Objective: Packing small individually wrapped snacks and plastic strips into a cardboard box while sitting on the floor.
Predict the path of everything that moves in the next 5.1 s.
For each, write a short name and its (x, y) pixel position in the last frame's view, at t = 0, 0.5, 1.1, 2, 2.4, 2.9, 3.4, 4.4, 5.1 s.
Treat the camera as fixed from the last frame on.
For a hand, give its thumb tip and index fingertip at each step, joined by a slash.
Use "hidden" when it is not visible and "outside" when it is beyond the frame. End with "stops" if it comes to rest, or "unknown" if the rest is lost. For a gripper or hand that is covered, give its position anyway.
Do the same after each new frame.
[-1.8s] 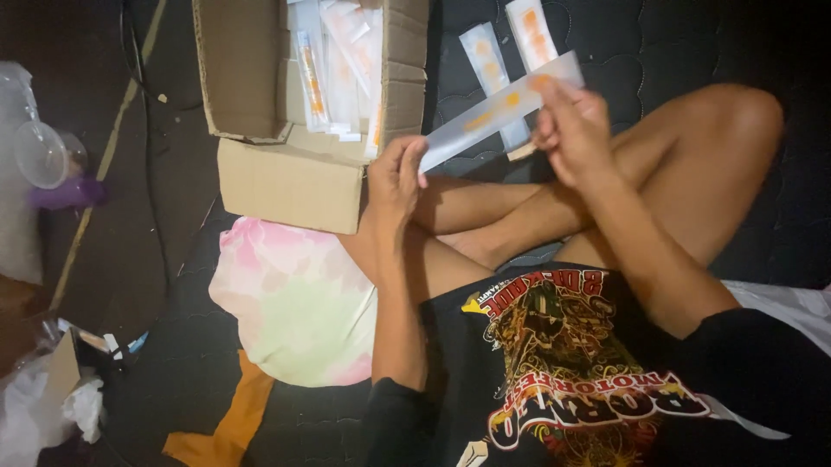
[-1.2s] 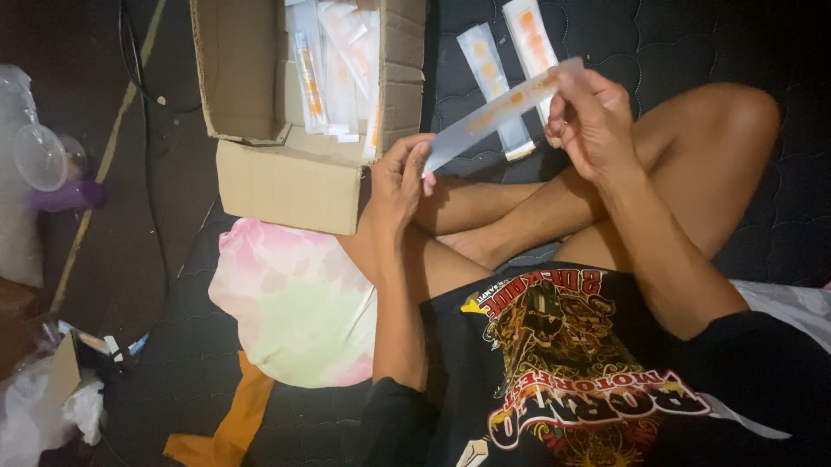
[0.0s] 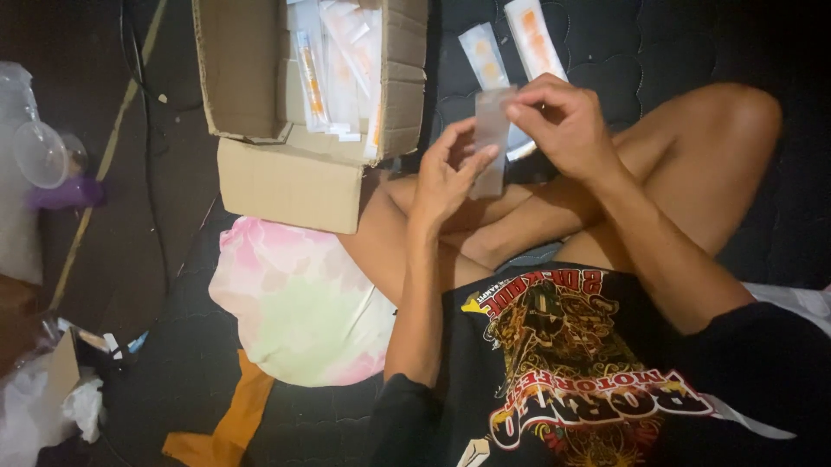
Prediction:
translucent plastic sleeve with orange print: (490, 140) (500, 126) (521, 99) (509, 106) (495, 70) (493, 121) (494, 136) (509, 116) (503, 106)
left hand: (494, 157)/(485, 122) (489, 141)/(495, 135) (445, 134)/(449, 134) (444, 147)/(426, 116) (451, 126)/(412, 74) (498, 143)/(491, 100) (485, 141)/(492, 135) (455, 154)/(452, 142) (438, 141)/(418, 112)
right hand: (512, 114)/(510, 108) (502, 136)/(500, 100) (581, 69)/(575, 82) (556, 91)/(546, 101) (534, 116)/(552, 57) (490, 141)/(499, 135) (491, 141)/(492, 134) (591, 68)/(587, 65) (596, 74)/(594, 69)

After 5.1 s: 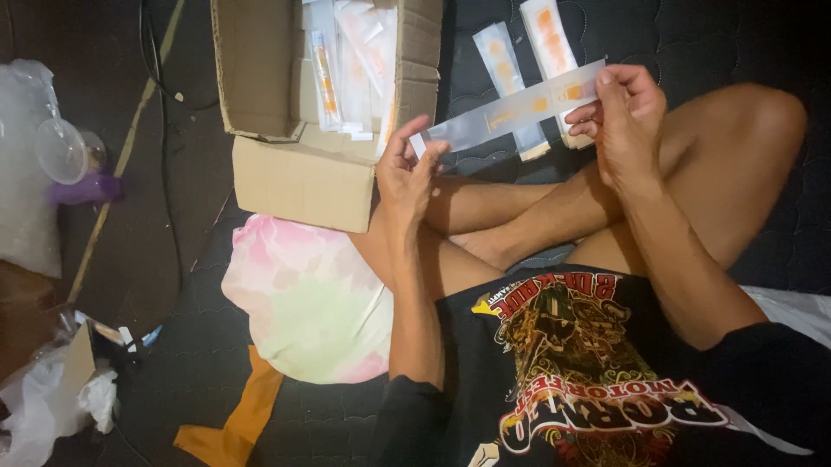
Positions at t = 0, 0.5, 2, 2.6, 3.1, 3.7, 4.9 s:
translucent plastic sleeve with orange print: (509, 113) (495, 136) (509, 103) (508, 85) stops
left hand: (445, 148)/(425, 120) (483, 152)/(493, 126) (454, 130)/(452, 126) (490, 105)/(480, 97) (508, 96)/(489, 85) (364, 83)/(365, 63) (465, 151)/(474, 150)
right hand: (603, 80)/(601, 75) (506, 146)/(498, 127) (596, 87)/(577, 76) (533, 75)/(523, 67) (525, 90)/(521, 87) (411, 87)/(437, 33) (508, 75)/(478, 76)

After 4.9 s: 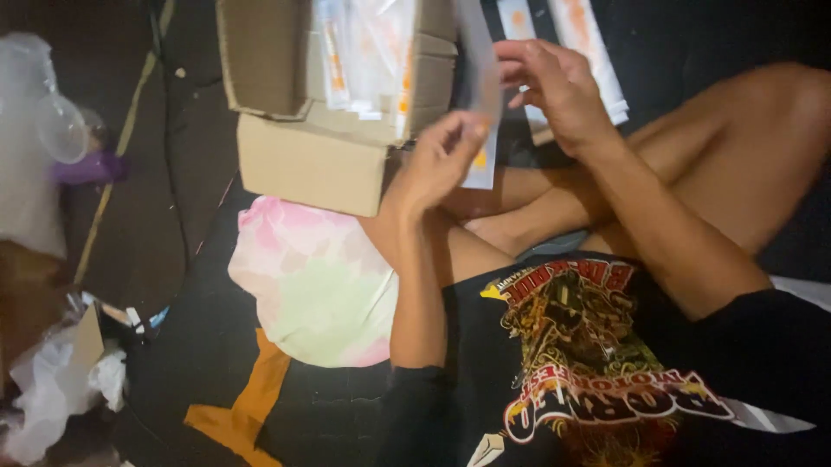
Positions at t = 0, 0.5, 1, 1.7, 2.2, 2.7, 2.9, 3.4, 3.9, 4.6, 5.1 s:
translucent plastic sleeve with orange print: (483, 88) (559, 89) (547, 85) (544, 89) (552, 89) (569, 92) (564, 91) (564, 79) (553, 94) (550, 87) (543, 96)
left hand: (479, 133)/(488, 132) (487, 136)/(495, 128) (466, 121)/(476, 123) (463, 130)/(471, 128) (472, 139)/(454, 101) (534, 118)/(543, 113) (482, 136)/(489, 129) (462, 115)/(471, 111) (459, 129)/(466, 122) (465, 141)/(461, 118) (445, 147)/(453, 130)
right hand: (531, 50)/(496, 51) (591, 62)/(586, 55) (589, 60)/(582, 55) (589, 71)/(571, 65) (624, 50)/(607, 51) (617, 54)/(605, 53) (634, 46)/(623, 50) (607, 67)/(599, 71) (584, 81)/(569, 75) (624, 53)/(603, 55) (628, 62)/(632, 43)

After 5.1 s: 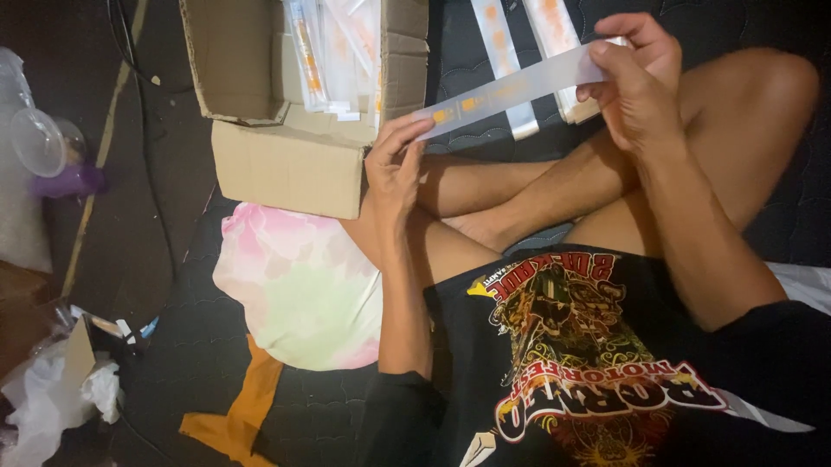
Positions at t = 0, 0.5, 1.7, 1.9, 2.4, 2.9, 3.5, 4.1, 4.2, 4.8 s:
translucent plastic sleeve with orange print: (517, 88) (516, 59) (502, 117) (477, 106) (476, 118) (486, 150) (507, 96) (554, 91) (539, 98) (502, 108)
left hand: (423, 143)/(430, 126) (427, 119)/(433, 114) (473, 50)/(480, 72) (420, 29)/(434, 56) (449, 49)/(472, 51) (506, 106)/(510, 132) (428, 136)/(433, 144) (465, 125)/(474, 119) (453, 129)/(464, 123) (427, 134)/(438, 135)
right hand: (600, 50)/(603, 31) (672, 19)/(596, 30) (508, 68)/(507, 88) (504, 141)/(512, 158) (523, 156)/(512, 142) (521, 103)/(511, 103) (593, 41)/(591, 42) (480, 119)/(464, 102) (507, 94)/(488, 89) (570, 65)/(555, 62)

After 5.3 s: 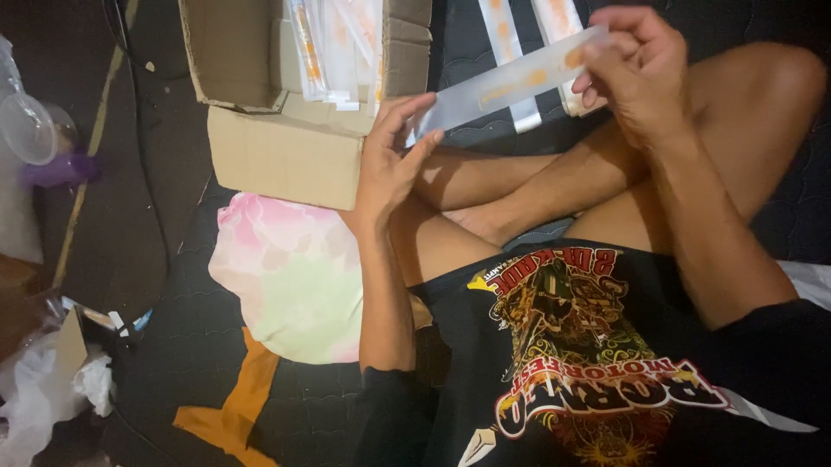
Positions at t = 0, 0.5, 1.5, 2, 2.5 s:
translucent plastic sleeve with orange print: (508, 86) (522, 105) (521, 65) (514, 82) (507, 88)
left hand: (441, 138)/(436, 100) (526, 102)/(538, 102) (436, 102)/(441, 99) (427, 117)/(434, 115) (426, 122)/(431, 125)
right hand: (590, 55)/(598, 20) (560, 72)/(551, 66) (563, 76)/(564, 73) (555, 61)/(533, 61) (586, 50)/(564, 48)

